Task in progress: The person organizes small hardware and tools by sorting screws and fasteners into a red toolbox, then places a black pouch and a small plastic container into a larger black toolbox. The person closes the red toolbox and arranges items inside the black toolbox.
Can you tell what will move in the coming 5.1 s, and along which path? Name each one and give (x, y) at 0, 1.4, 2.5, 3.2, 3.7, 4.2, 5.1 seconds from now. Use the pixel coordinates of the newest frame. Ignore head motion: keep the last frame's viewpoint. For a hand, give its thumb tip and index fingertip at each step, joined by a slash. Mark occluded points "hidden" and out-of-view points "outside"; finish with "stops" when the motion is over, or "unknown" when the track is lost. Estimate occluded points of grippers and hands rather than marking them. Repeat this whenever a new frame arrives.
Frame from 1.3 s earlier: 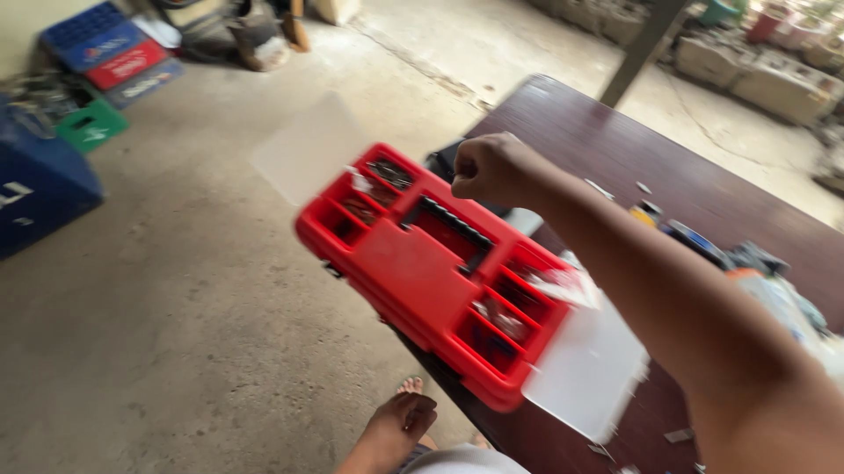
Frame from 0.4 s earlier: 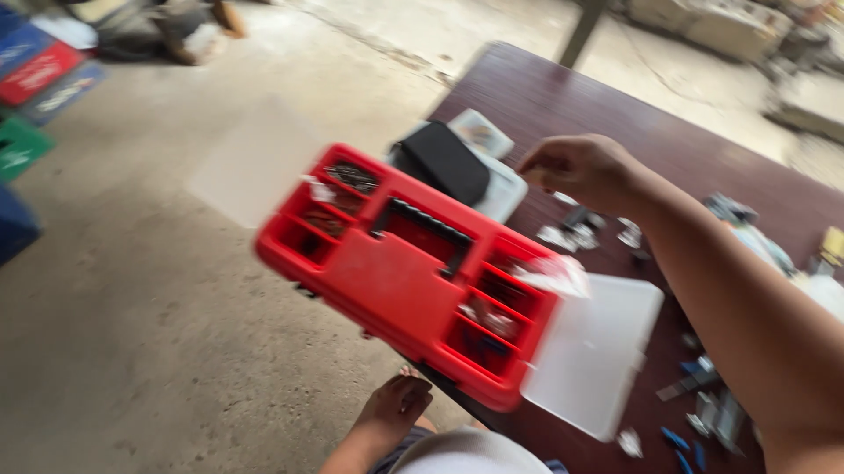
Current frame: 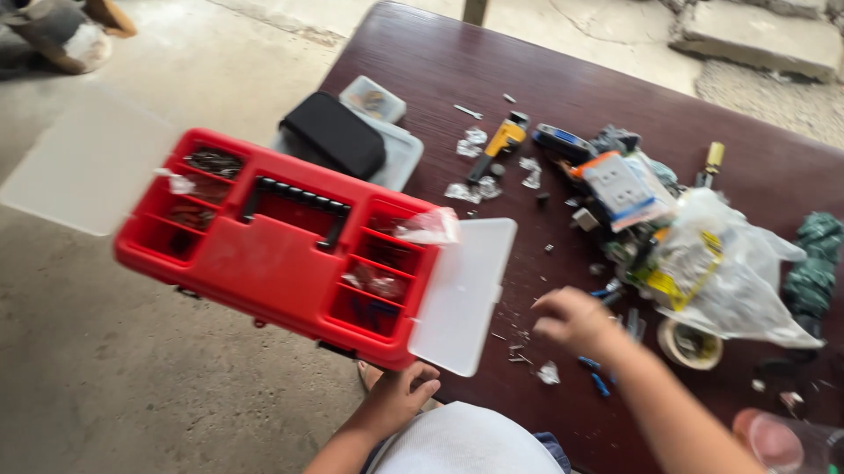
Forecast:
few small nails: (518, 354) (522, 359) (539, 347) (534, 329) (536, 330) (516, 340) (233, 155)
left hand: (437, 384)/(437, 378) (470, 396)/(471, 390) (461, 396)/(462, 392) (462, 399)/(464, 394) (457, 402)/(459, 397) (457, 399)/(458, 393) (356, 395)/(361, 388)
right hand: (537, 326)/(535, 309) (532, 362)/(528, 349) (542, 359)/(543, 360) (531, 357)/(533, 344) (544, 334)/(537, 323) (517, 348)/(515, 332) (254, 152)/(244, 153)

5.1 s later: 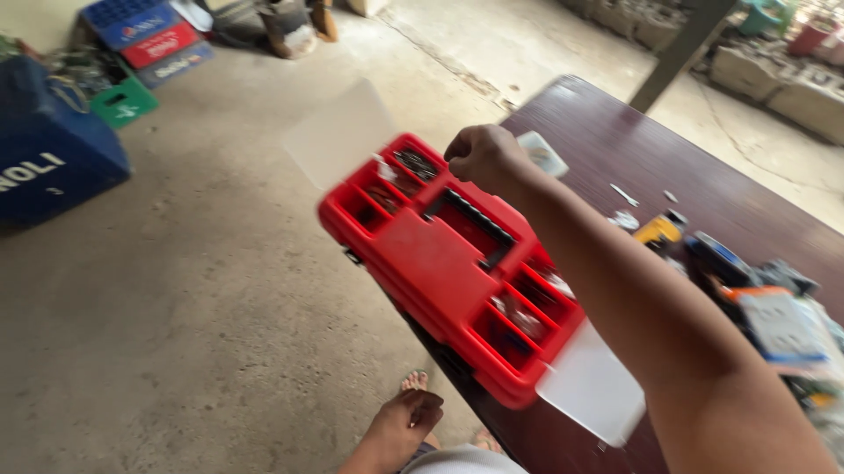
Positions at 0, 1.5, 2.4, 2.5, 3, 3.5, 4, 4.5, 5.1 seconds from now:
few thin bent nails: (586, 414) (586, 414) (587, 418) (585, 415) (584, 417) (584, 415) (583, 408) (585, 396) (563, 399)
left hand: (438, 409)/(441, 405) (524, 449)/(524, 443) (519, 457)/(518, 451) (517, 456)/(517, 449) (506, 444)/(506, 436) (510, 444)/(510, 436) (526, 450)/(526, 444) (526, 454)/(525, 447) (525, 447)/(525, 441)
right hand: (459, 166)/(449, 164) (584, 451)/(598, 454) (589, 435)/(595, 423) (586, 423)/(593, 411) (585, 441)/(585, 417) (596, 451)/(600, 444) (579, 420)/(585, 406) (577, 406)/(586, 390) (565, 407)/(573, 395)

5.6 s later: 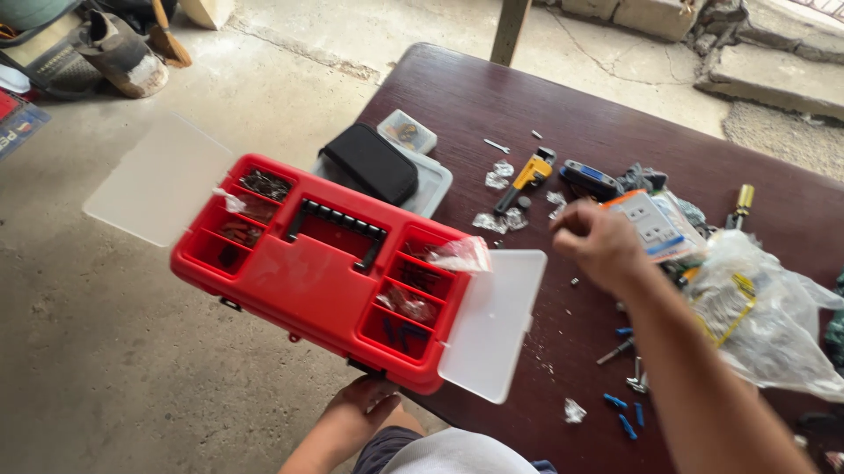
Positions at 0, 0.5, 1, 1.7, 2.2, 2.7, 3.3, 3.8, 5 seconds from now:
translucent toolbox compartment lid: (160, 180) (160, 180) (160, 178) (186, 183) (243, 208) (238, 211) (236, 219) stops
translucent toolbox compartment lid: (493, 324) (493, 324) (493, 324) (493, 324) (493, 324) (496, 327) (479, 315) (463, 304) (487, 320)
small clear zip bag: (462, 255) (462, 255) (462, 255) (462, 255) (462, 255) (462, 255) (449, 253) (450, 257) (434, 251)
few thin bent nails: (554, 234) (283, 172) hidden hidden hidden hidden hidden hidden hidden
left hand: (395, 398)/(396, 396) (244, 329)/(244, 322) (117, 238)/(97, 221) (155, 226)/(154, 204) (276, 258)/(271, 227) (294, 252)/(282, 225) (436, 258)/(431, 265) (453, 266)/(432, 263) (409, 264)/(424, 247)
right hand: (560, 239)/(554, 231) (290, 173)/(286, 168) (263, 180)/(251, 169) (252, 227)/(238, 204) (418, 183)/(402, 142) (570, 293)/(560, 279) (510, 295)/(522, 276) (468, 287)/(491, 262) (608, 422)/(608, 400)

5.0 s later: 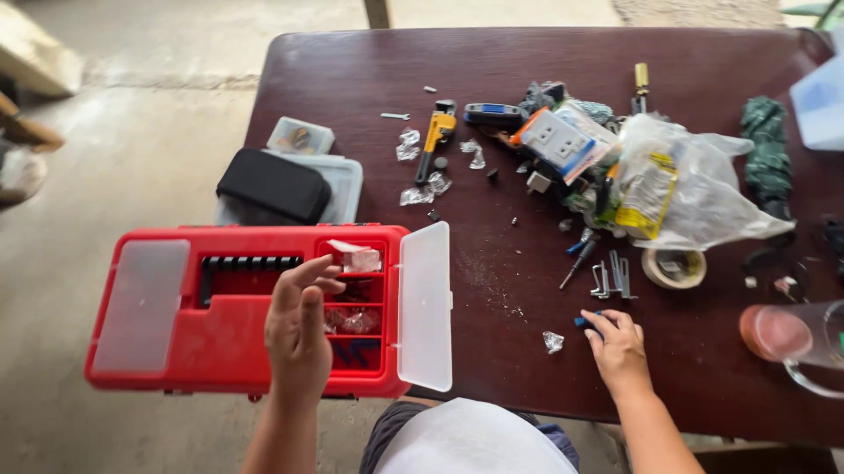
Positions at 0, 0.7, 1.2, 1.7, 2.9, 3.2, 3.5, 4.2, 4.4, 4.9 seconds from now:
bunch of blue wall anchors: (587, 321) (593, 327) (467, 358) (351, 343) hidden hidden hidden hidden hidden hidden
left hand: (311, 292)/(327, 264) (365, 304)/(377, 281) (283, 336)/(303, 307) (312, 359)/(324, 338) (593, 296)/(574, 287) (594, 296)/(580, 276) (580, 281)/(575, 275) (590, 277)/(585, 275) (587, 272)/(584, 274) (618, 285)/(618, 292)
right hand: (590, 333)/(584, 314) (592, 335)/(592, 326) (478, 373)/(468, 366) (350, 353)/(358, 349) (610, 284)/(622, 277) (610, 295)/(617, 286) (609, 302)/(614, 292) (602, 297)/(601, 286) (598, 297)/(597, 287) (613, 297)/(608, 285)

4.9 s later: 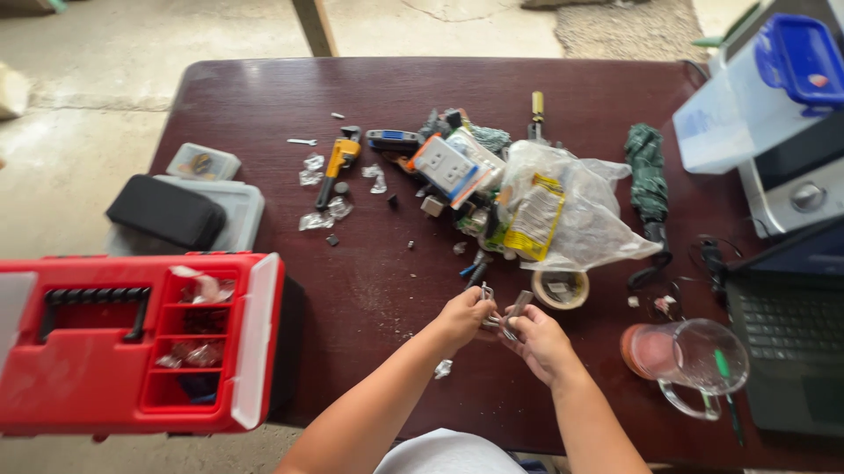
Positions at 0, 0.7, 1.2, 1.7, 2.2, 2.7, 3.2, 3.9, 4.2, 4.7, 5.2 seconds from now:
translucent toolbox compartment lid: (12, 313) (12, 313) (51, 318) (41, 316) outside outside stops
bunch of metal hooks: (504, 313) (284, 315) (117, 364) (82, 363) outside outside outside outside stops
left hand: (503, 308)/(505, 315) (56, 393)/(57, 383) (26, 338)/outside (39, 319)/(33, 270) outside outside outside outside outside outside (216, 359)/(224, 343)
right hand: (507, 320)/(505, 308) (310, 323)/(297, 319) (94, 386)/(101, 389) (59, 384)/(84, 384) (14, 396)/(14, 378) outside outside outside outside (203, 354)/(214, 342) (488, 292)/(493, 284)

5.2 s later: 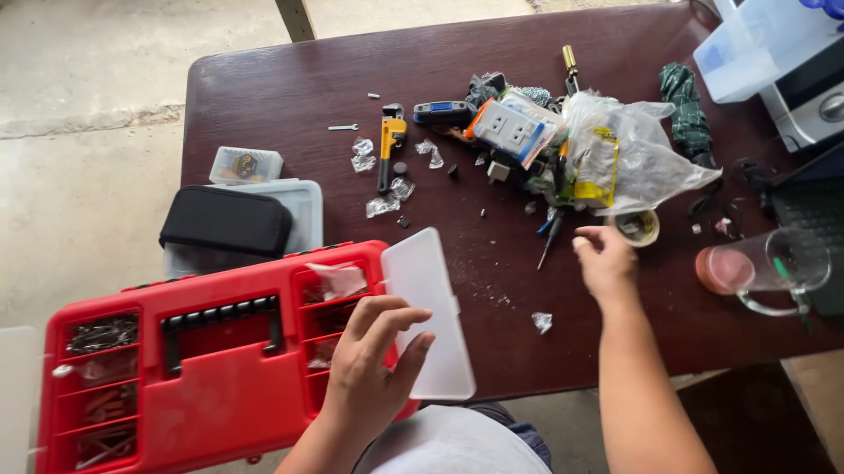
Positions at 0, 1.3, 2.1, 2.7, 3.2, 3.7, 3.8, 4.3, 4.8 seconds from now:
translucent toolbox compartment lid: (18, 400) (18, 400) (18, 400) (18, 400) (18, 400) (18, 400) (18, 400) (18, 400) outside
single blue wall anchor: (545, 226) (524, 212) (310, 364) hidden hidden hidden hidden hidden hidden
small metal bit: (483, 212) (483, 212) (483, 212) (484, 214) (472, 234) (411, 320) (356, 336) (160, 390) (151, 366)
left hand: (427, 334)/(427, 317) (267, 355)/(272, 339) (303, 367)/(305, 353) (341, 350)/(342, 337) (336, 354)/(337, 343) (184, 410)/(187, 394) (137, 428)/(139, 411) outside outside
right hand: (579, 240)/(579, 232) (522, 218)/(522, 210) (367, 344)/(344, 331) (486, 220)/(482, 213) (480, 236)/(471, 229) (417, 322)/(416, 304) (361, 347)/(356, 330) (156, 403)/(142, 395) (151, 380)/(138, 370)

